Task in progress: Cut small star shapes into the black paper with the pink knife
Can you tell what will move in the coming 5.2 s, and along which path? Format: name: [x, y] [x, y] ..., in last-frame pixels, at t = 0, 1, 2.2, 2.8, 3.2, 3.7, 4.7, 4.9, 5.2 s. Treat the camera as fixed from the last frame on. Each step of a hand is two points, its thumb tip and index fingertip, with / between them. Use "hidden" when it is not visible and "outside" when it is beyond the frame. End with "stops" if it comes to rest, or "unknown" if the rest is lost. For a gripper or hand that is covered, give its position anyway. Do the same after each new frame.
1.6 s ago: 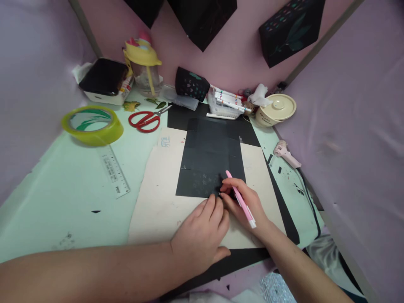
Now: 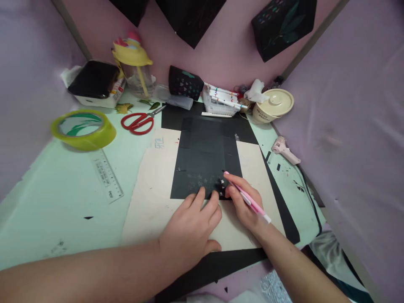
pink craft knife: [247, 197] [250, 209] [243, 222] [248, 219] [246, 218] [245, 217] [254, 215] [253, 212] [254, 207]
left hand: [220, 245]/[217, 206] [218, 245]/[219, 208] [220, 241]/[219, 203] [220, 243]/[219, 203] [220, 242]/[219, 202] [221, 243]/[219, 203] [221, 242]/[217, 198] [220, 242]/[219, 202] [226, 255]/[229, 220]
right hand: [230, 188]/[224, 178] [230, 197]/[228, 197] [226, 202]/[225, 205] [228, 203]/[228, 206] [227, 202]/[226, 203] [227, 202]/[226, 204] [233, 199]/[232, 200] [233, 198]/[232, 199] [235, 195]/[234, 197]

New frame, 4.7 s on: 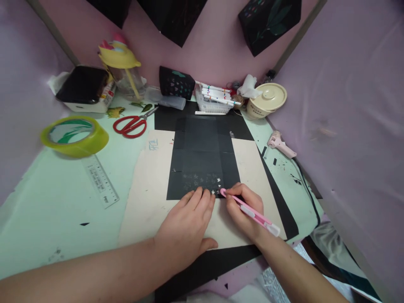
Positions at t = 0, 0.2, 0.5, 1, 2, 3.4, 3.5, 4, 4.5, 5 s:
pink craft knife: [249, 211] [249, 209] [250, 204] [255, 192] [278, 230] [256, 219] [257, 221] [275, 227] [251, 179] [252, 181]
black paper with star cutouts: [203, 157] [203, 157] [207, 162] [206, 164] [193, 169] [177, 172] [177, 175] [172, 182] [167, 182] [167, 183]
left hand: [219, 241]/[213, 197] [218, 240]/[215, 201] [224, 253]/[227, 218] [229, 246]/[220, 247] [218, 256]/[212, 208] [229, 257]/[226, 210] [228, 258]/[226, 210] [232, 249]/[224, 202] [231, 243]/[224, 201] [227, 239]/[223, 200]
right hand: [228, 197]/[227, 198] [229, 196]/[227, 197] [231, 193]/[229, 195] [235, 185]/[236, 187] [264, 208]/[259, 195] [248, 202]/[244, 194] [248, 202]/[244, 194] [257, 204]/[254, 188] [230, 176]/[226, 176] [230, 185]/[234, 184]

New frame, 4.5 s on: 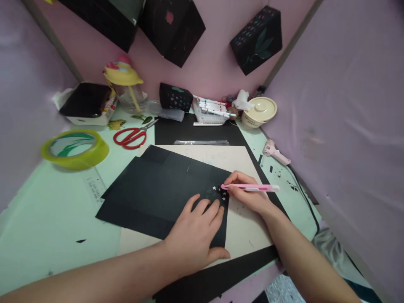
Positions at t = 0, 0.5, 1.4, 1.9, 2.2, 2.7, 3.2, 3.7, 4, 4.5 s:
right hand: [229, 184]/[226, 184] [230, 193]/[233, 193] stops

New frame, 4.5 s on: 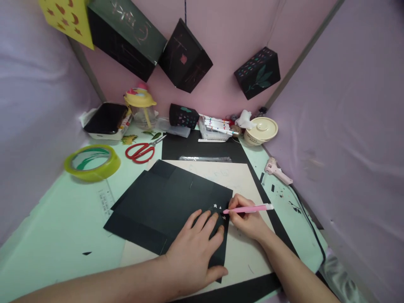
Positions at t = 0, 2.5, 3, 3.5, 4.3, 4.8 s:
pink craft knife: [248, 209] [227, 210] [227, 210] [230, 210] [255, 182] [244, 183]
black paper with star cutouts: [171, 211] [172, 209] [172, 209] [180, 207] [174, 203] [173, 195]

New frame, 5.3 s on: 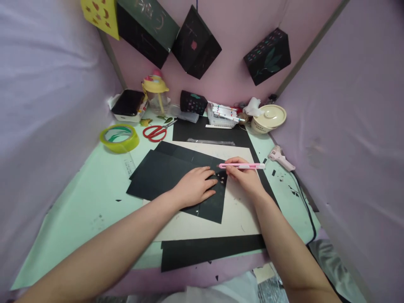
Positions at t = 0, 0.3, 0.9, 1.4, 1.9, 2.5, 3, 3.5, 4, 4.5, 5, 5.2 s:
pink craft knife: [242, 166] [244, 168] [245, 181] stops
black paper with star cutouts: [179, 177] [178, 181] [175, 188] stops
right hand: [227, 166]/[226, 164] [226, 169]/[227, 170] [225, 176]/[228, 178] stops

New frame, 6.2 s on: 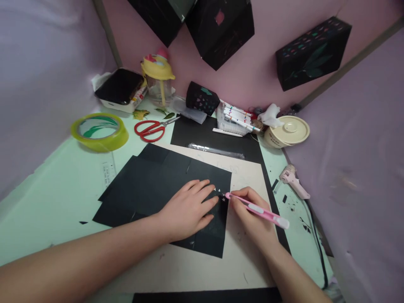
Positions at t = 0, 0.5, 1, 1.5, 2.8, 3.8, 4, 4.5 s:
pink craft knife: [256, 210] [250, 215] [249, 217] [242, 225] [246, 221] [252, 217] [250, 219] [248, 220]
right hand: [235, 198]/[233, 200] [231, 201]/[228, 203] [230, 201]/[227, 202] [226, 204]/[224, 204] [228, 203]/[225, 204] [232, 203]/[230, 203] [229, 205]/[228, 204] [228, 205]/[226, 204]

